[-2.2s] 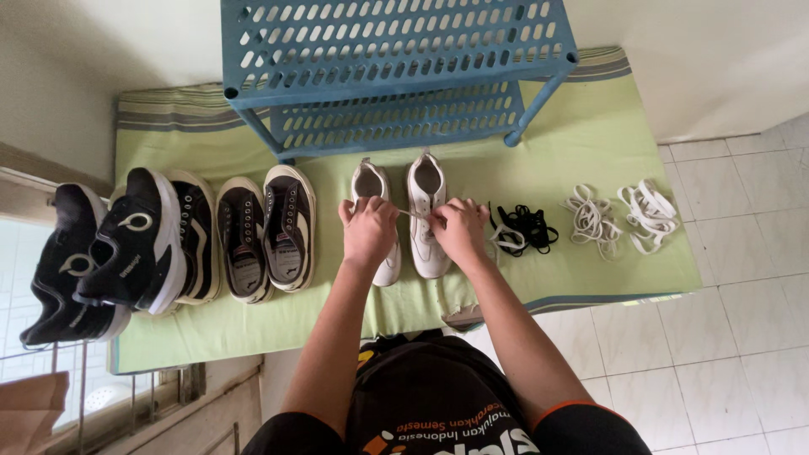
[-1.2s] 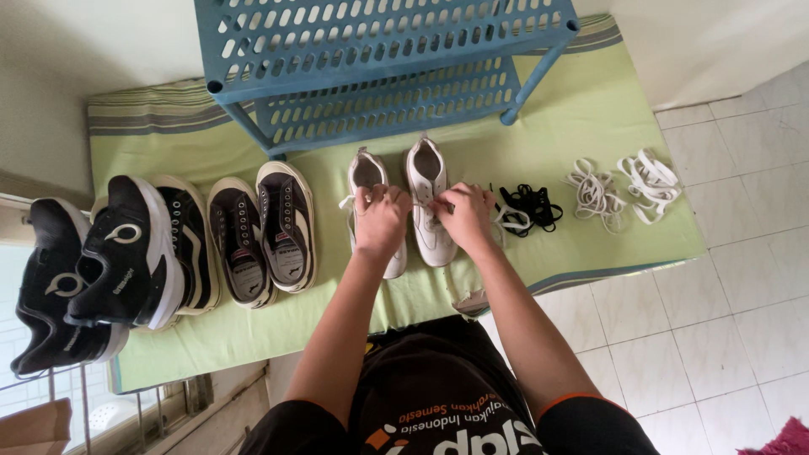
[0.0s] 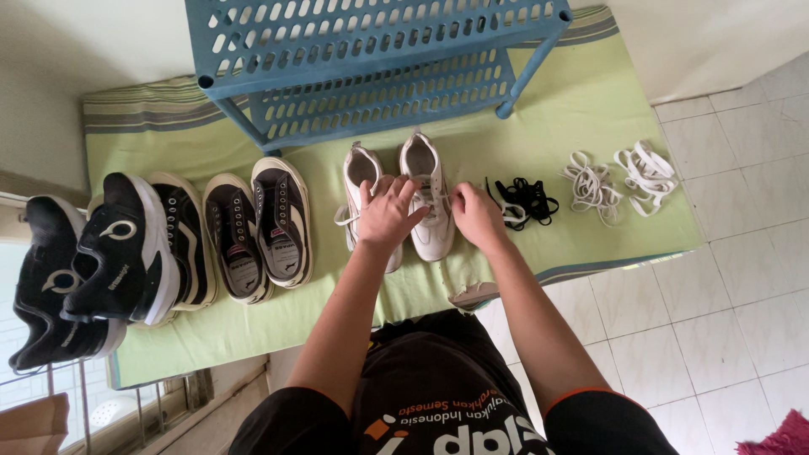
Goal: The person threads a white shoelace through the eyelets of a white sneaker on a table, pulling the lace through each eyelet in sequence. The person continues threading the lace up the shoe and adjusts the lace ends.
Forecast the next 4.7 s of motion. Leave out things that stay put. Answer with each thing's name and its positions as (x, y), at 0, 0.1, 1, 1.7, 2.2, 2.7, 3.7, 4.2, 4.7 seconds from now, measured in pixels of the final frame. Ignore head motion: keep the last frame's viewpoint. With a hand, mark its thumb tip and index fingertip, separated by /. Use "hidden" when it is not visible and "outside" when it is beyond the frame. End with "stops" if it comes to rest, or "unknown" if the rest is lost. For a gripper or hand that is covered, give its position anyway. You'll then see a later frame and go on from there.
left hand: (426, 212)/(415, 185) (425, 211)/(413, 185) (417, 205)/(412, 199) (467, 230)/(459, 219) (464, 227)/(461, 216) (432, 198)/(411, 197) (417, 199)/(414, 198) (417, 200)/(414, 199) (420, 198)/(416, 190)
right hand: (455, 196)/(457, 193) (458, 194)/(461, 192) (494, 194)/(493, 185) (469, 223)/(459, 202) (459, 202)/(453, 210) (468, 199)/(461, 205) (444, 201)/(444, 198) (434, 194)/(434, 192) (431, 193)/(428, 188)

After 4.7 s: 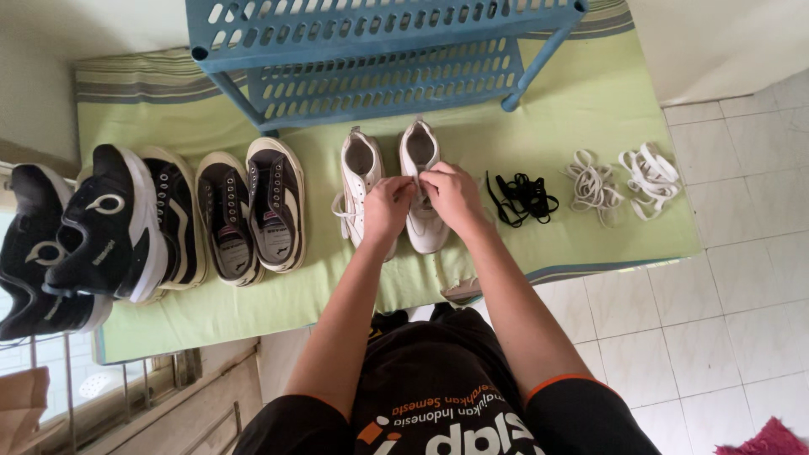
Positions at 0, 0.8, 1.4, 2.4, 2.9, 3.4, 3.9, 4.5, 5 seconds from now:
white shoelace: (421, 196) (410, 185) (418, 192) (417, 189) (405, 183) (425, 195) (407, 181) (423, 193) (416, 187)
left hand: (414, 185)/(410, 177) (384, 173)/(384, 173) (397, 175)/(398, 157) (399, 179)/(397, 173) (375, 176)/(371, 178) (416, 180)/(409, 182) (362, 167)/(362, 155) (405, 179)/(403, 172) (397, 184)/(397, 172)

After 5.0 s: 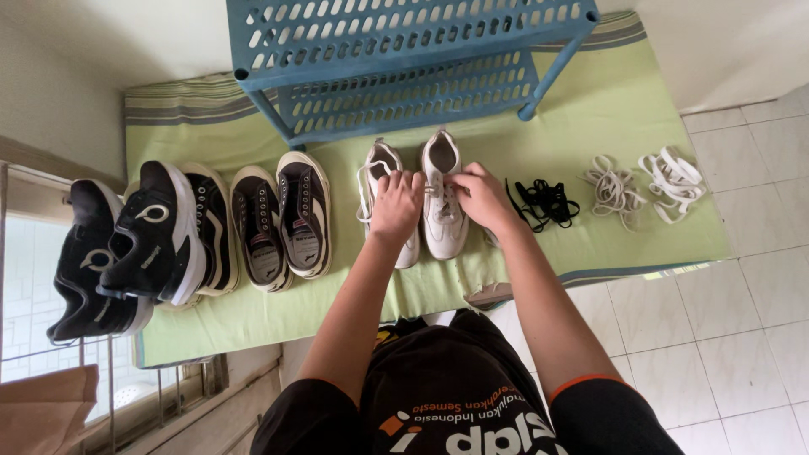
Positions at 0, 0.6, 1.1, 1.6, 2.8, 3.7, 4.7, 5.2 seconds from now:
white shoelace: (436, 196) (433, 188) (450, 207) (442, 191) (447, 209) (440, 195) (446, 196) (447, 196)
left hand: (417, 193)/(417, 181) (427, 195)/(410, 191) (447, 192)/(440, 193) (437, 220)/(425, 225) (455, 168)/(449, 159) (432, 190)/(430, 181) (439, 181)/(437, 174) (442, 183)/(438, 180)
right hand: (454, 189)/(447, 179) (464, 195)/(450, 179) (458, 172)/(442, 184) (471, 158)/(464, 166) (454, 190)/(449, 193) (454, 179)/(459, 183) (458, 184)/(472, 168) (461, 185)/(472, 179)

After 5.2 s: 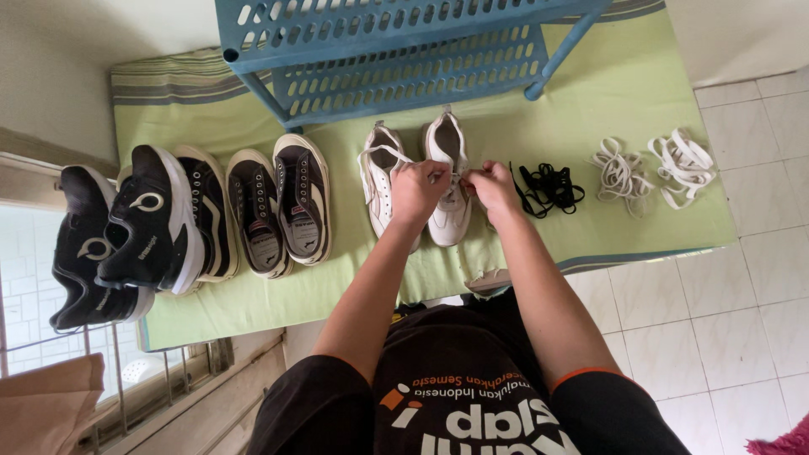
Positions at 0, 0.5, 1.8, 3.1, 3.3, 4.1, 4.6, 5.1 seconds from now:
white shoelace: (453, 185) (453, 187) (466, 179) (457, 184) (460, 181) (463, 181) (467, 176) (456, 183)
left hand: (448, 173)/(445, 169) (453, 178)/(450, 161) (451, 187)/(451, 159) stops
right hand: (467, 173)/(479, 166) (466, 172)/(476, 166) (507, 166)/(507, 163) (469, 172)/(468, 160) (470, 173)/(471, 168) (481, 166)/(483, 152) (503, 162)/(501, 161) (468, 177)/(467, 171)

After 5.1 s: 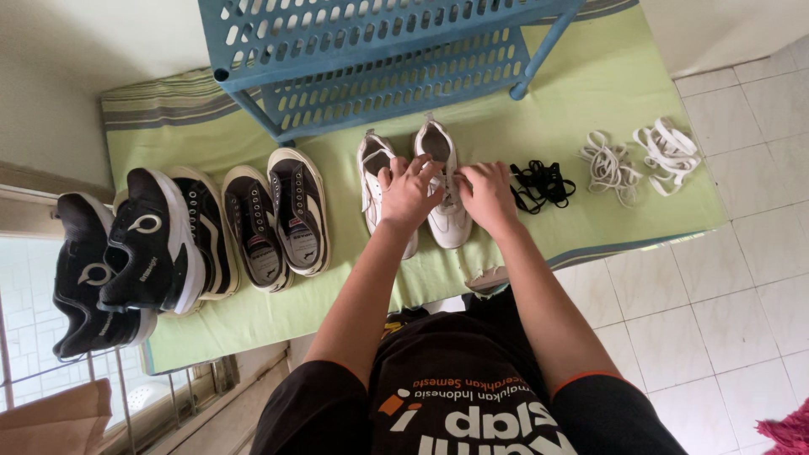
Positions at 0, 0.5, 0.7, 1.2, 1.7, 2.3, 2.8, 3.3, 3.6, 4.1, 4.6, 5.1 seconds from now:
white shoelace: (449, 187) (463, 178) (453, 185) (451, 183) (451, 185) (461, 183) (460, 192) (441, 193) (453, 174) (437, 169) (425, 179) (425, 181)
left hand: (441, 194)/(440, 167) (441, 192)/(440, 166) (440, 194)/(439, 165) (440, 196)/(438, 168) (435, 189)/(431, 162) (429, 190)/(433, 180) (444, 191)/(432, 183) (428, 164)/(420, 173) (459, 147)/(445, 154) (416, 191)/(405, 196) (391, 181)/(379, 168) (401, 164)/(399, 165)
right hand: (461, 181)/(459, 175) (502, 164)/(503, 164) (477, 171)/(478, 160) (480, 169)/(480, 169) (477, 176)/(480, 175) (506, 174)/(514, 175) (500, 177)/(500, 164) (454, 189)/(456, 183) (460, 150)/(440, 157) (479, 110)/(469, 115) (442, 144)/(438, 137) (439, 159)/(445, 157)

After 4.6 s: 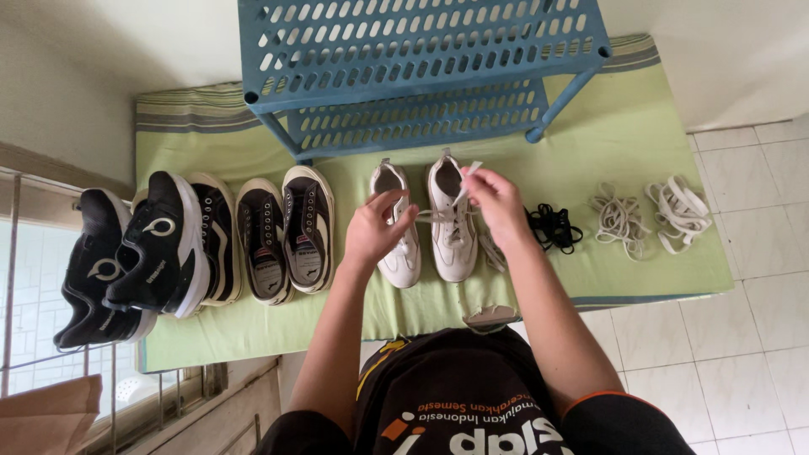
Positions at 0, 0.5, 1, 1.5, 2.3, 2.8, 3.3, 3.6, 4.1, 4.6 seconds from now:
white shoelace: (449, 212) (449, 214) (461, 217) (469, 216) (474, 220) (474, 222) (481, 207) (479, 211) (473, 224) (481, 209)
left hand: (416, 212)/(405, 197) (428, 196)/(425, 195) (455, 206)/(450, 207) (467, 203)/(461, 201) (462, 202)/(463, 201) (461, 200)/(464, 188) (467, 212)/(461, 195) (466, 224)/(461, 204) stops
right hand: (469, 179)/(466, 171) (465, 194)/(470, 192) (469, 200)/(475, 199) (480, 203)/(480, 198) (477, 201)/(479, 201) (478, 199)/(480, 196) (503, 198)/(505, 196) (519, 192)/(522, 191) (487, 211)/(484, 202) (533, 187)/(533, 183)

